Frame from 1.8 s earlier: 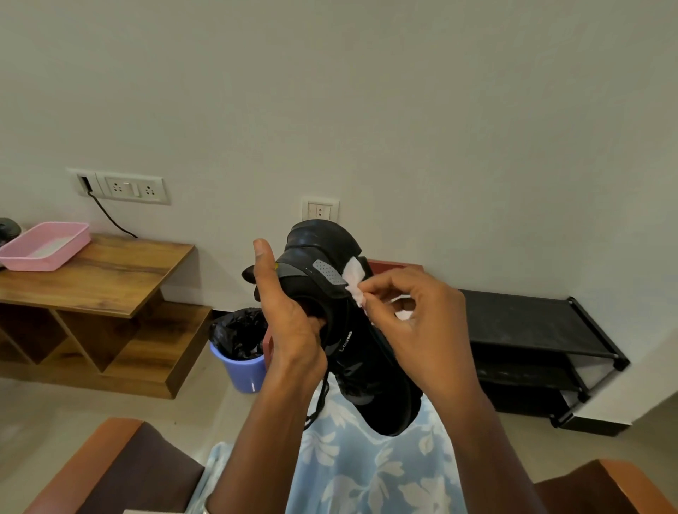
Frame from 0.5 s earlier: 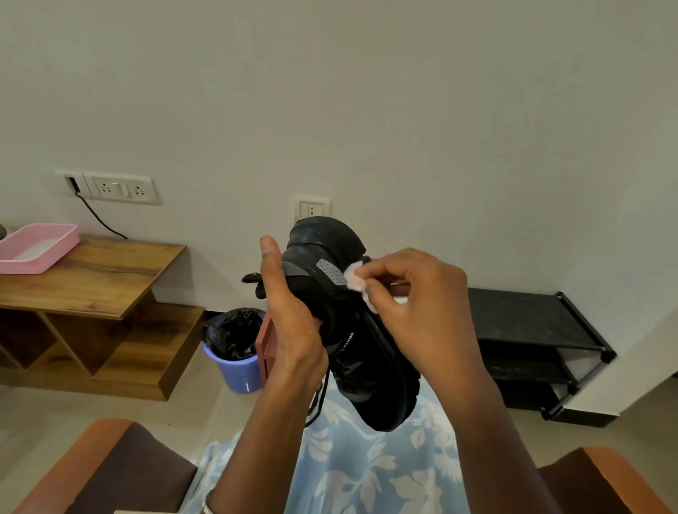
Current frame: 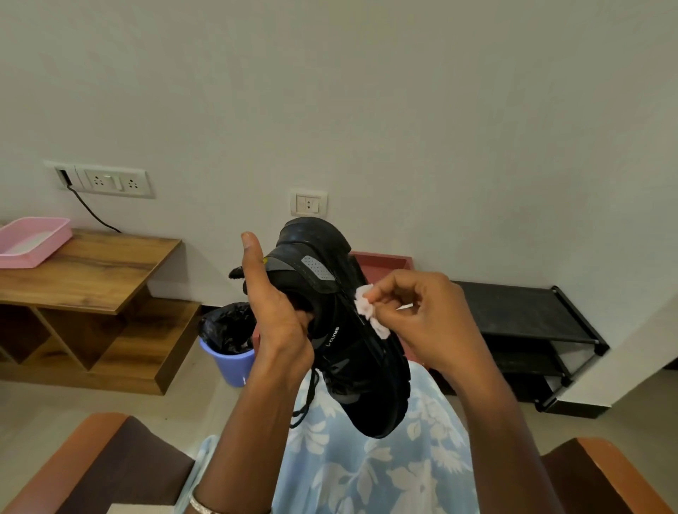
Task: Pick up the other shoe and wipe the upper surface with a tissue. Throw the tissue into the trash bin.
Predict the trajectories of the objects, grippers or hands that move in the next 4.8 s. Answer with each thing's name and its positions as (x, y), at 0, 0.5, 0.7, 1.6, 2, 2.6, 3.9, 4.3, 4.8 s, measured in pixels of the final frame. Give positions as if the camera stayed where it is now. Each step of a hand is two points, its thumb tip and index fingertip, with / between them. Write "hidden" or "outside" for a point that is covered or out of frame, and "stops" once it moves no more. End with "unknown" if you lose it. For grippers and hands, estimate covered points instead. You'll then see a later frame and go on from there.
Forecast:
black sneaker: (339, 327) (343, 329) (345, 330) (333, 312) (334, 315) (344, 321) (325, 248) (311, 276) (311, 295)
crumpled white tissue: (369, 309) (362, 286) (382, 315) (345, 273) (323, 245) (337, 249) (407, 290) (406, 295) (371, 302)
left hand: (255, 234)/(315, 242) (261, 232)/(326, 242) (257, 231)/(324, 241) (263, 223)/(318, 229) (267, 228)/(332, 230) (261, 233)/(327, 239) (328, 192)/(333, 206) (323, 279)/(317, 267) (302, 317)/(311, 306)
right hand: (373, 301)/(365, 296) (373, 282)/(361, 277) (385, 307)/(374, 307) (350, 279)/(345, 264) (323, 242)/(327, 237) (345, 247)/(337, 242) (409, 286)/(409, 280) (407, 287)/(407, 284) (375, 296)/(371, 290)

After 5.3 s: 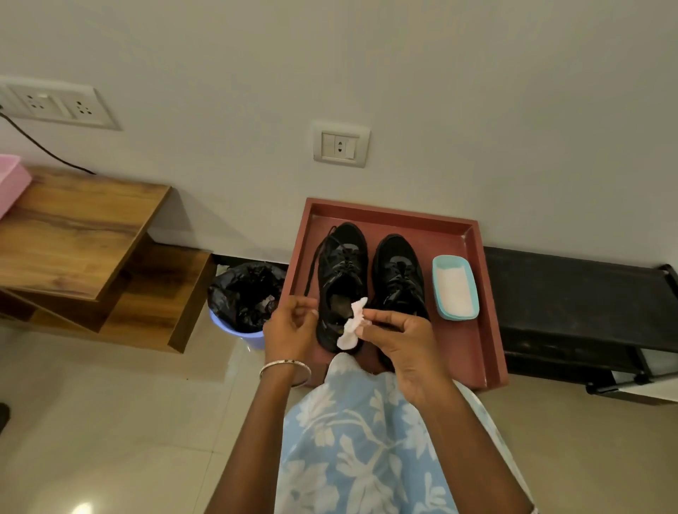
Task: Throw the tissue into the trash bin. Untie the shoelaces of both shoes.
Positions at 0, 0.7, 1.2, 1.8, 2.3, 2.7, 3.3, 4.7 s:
crumpled white tissue: (353, 323) (251, 275) hidden hidden hidden hidden hidden hidden
black shoelace: (398, 282) (398, 282) (398, 282) (399, 277) (408, 269) (436, 259) (457, 304) (395, 279)
left hand: (310, 311)/(315, 304) (214, 290)/(214, 282) (336, 277)/(340, 270) (395, 292)/(386, 277) (398, 290)/(380, 267) (398, 282)/(390, 263) (401, 294)/(391, 277) (398, 299)/(380, 280)
right hand: (357, 330)/(362, 313) (266, 262)/(262, 257) (426, 289)/(426, 282) (407, 277)/(407, 275) (421, 255)/(430, 235) (468, 236)/(467, 214) (560, 278)/(547, 270) (407, 277)/(402, 276)

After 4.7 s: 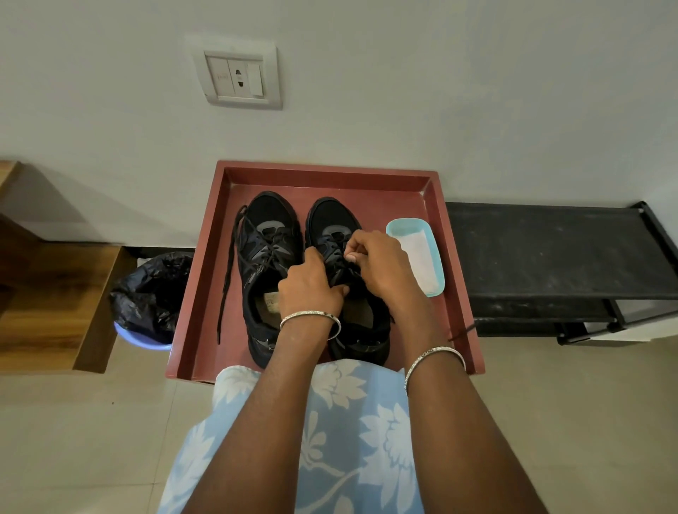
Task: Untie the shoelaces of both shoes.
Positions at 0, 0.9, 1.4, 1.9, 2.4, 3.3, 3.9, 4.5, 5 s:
black sneaker: (347, 280) (346, 274) (342, 273) (342, 272) (341, 276) (338, 271) stops
black shoelace: (341, 258) (343, 249) (344, 245) (346, 244) (344, 254) (342, 241) stops
left hand: (344, 284)/(319, 263) (329, 249)/(333, 245) (332, 249)/(339, 245) (331, 243)/(340, 244) (341, 271)/(323, 241) (345, 268)/(315, 235) (329, 248)/(335, 247) (316, 235)/(325, 232) (319, 240)/(327, 239)
right hand: (353, 254)/(346, 253) (354, 247)/(351, 246) (357, 247)/(353, 243) (359, 247)/(355, 241) (349, 257)/(348, 252) (351, 240)/(351, 241) (353, 243)/(353, 243) stops

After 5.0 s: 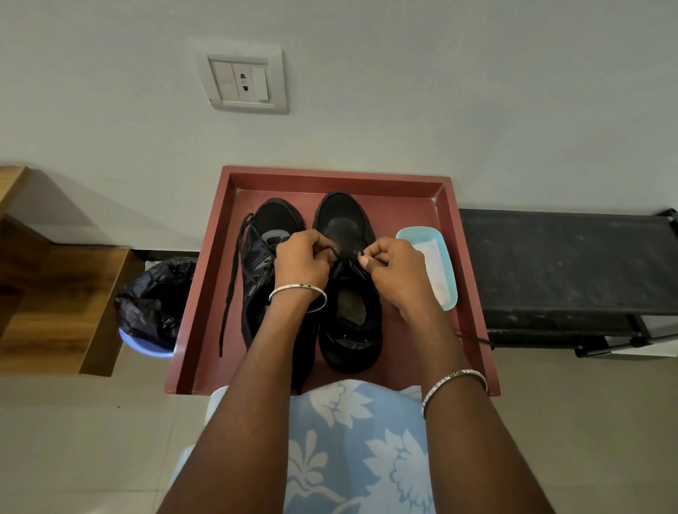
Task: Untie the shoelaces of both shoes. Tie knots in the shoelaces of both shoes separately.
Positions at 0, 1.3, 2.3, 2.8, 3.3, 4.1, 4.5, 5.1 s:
black shoelace: (349, 255) (393, 271) (409, 122) (361, 257) (342, 152) (340, 121) (421, 115) hidden
left hand: (325, 251)/(334, 251) (331, 272)/(315, 265) (378, 298)/(329, 264) (322, 237)/(341, 270) outside/(354, 10) unknown
right hand: (362, 257)/(364, 259) (423, 247)/(409, 286) outside (367, 273)/(402, 237) (322, 302)/(375, 276) (360, 297)/(367, 293) (519, 112)/(530, 130) unknown

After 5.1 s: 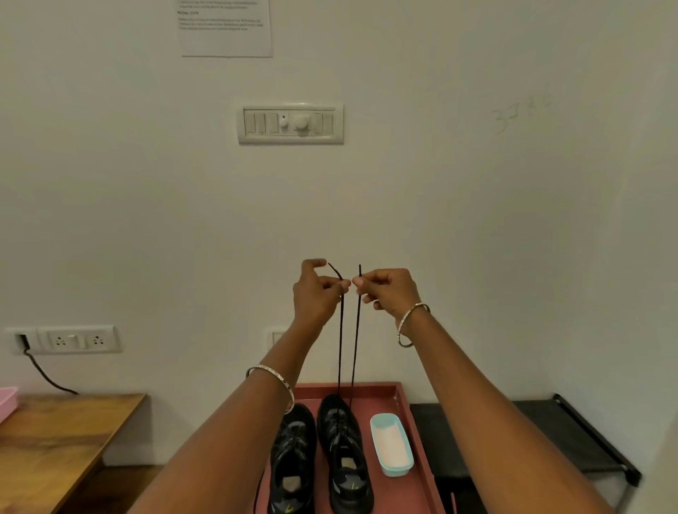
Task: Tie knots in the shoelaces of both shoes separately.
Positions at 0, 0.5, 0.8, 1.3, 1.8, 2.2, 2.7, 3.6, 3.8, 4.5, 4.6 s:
black shoelace: (347, 344) (348, 341) (348, 339) (356, 344) (356, 341) (355, 340) (346, 334) (343, 364) (344, 376) (344, 429) (343, 433)
left hand: (347, 282)/(329, 266) (349, 273)/(349, 274) (347, 271)/(347, 275) (361, 287)/(364, 284) (363, 288)/(359, 288) (353, 286)/(350, 288) (349, 280)/(345, 281) (337, 343)/(327, 333) (301, 356)/(284, 355) (328, 429)/(330, 426) (332, 435)/(332, 435)
right hand: (356, 281)/(357, 284) (351, 273)/(354, 275) (354, 272)/(358, 275) (362, 289)/(359, 289) (364, 280)/(359, 289) (363, 276)/(363, 293) (347, 293)/(357, 297) (363, 340)/(367, 328) (390, 381)/(403, 396) (361, 434)/(363, 432) (349, 436)/(351, 435)

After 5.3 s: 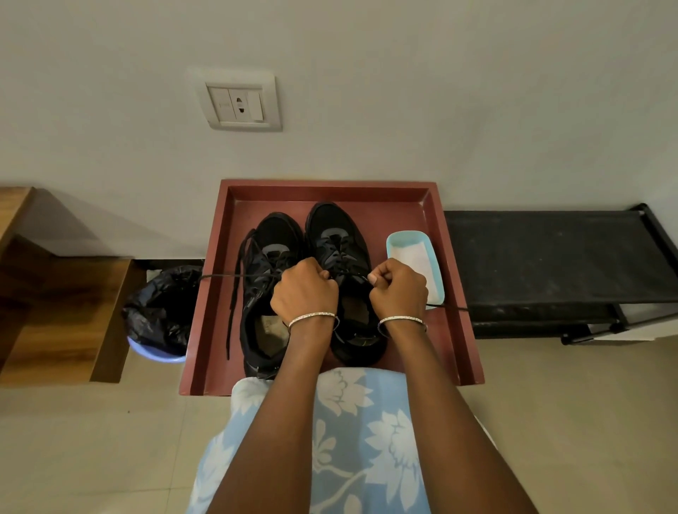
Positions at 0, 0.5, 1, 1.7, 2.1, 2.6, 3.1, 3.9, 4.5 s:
black shoelace: (350, 276) (346, 264) (345, 268) (348, 255) (347, 248) (348, 248) (350, 249) (342, 257) (346, 264)
left hand: (321, 272)/(321, 277) (336, 251)/(333, 271) (312, 244)/(322, 252) (342, 251)/(337, 246) (346, 255)/(340, 245) (347, 257)/(343, 253) (341, 252)/(336, 253) (337, 254)/(337, 256) (326, 257)/(324, 260)
right hand: (375, 277)/(374, 279) (362, 243)/(352, 261) (379, 248)/(368, 252) (354, 251)/(363, 246) (351, 255)/(347, 247) (351, 241)/(345, 247) (358, 253)/(355, 238) (341, 267)/(356, 256) (379, 268)/(379, 271)

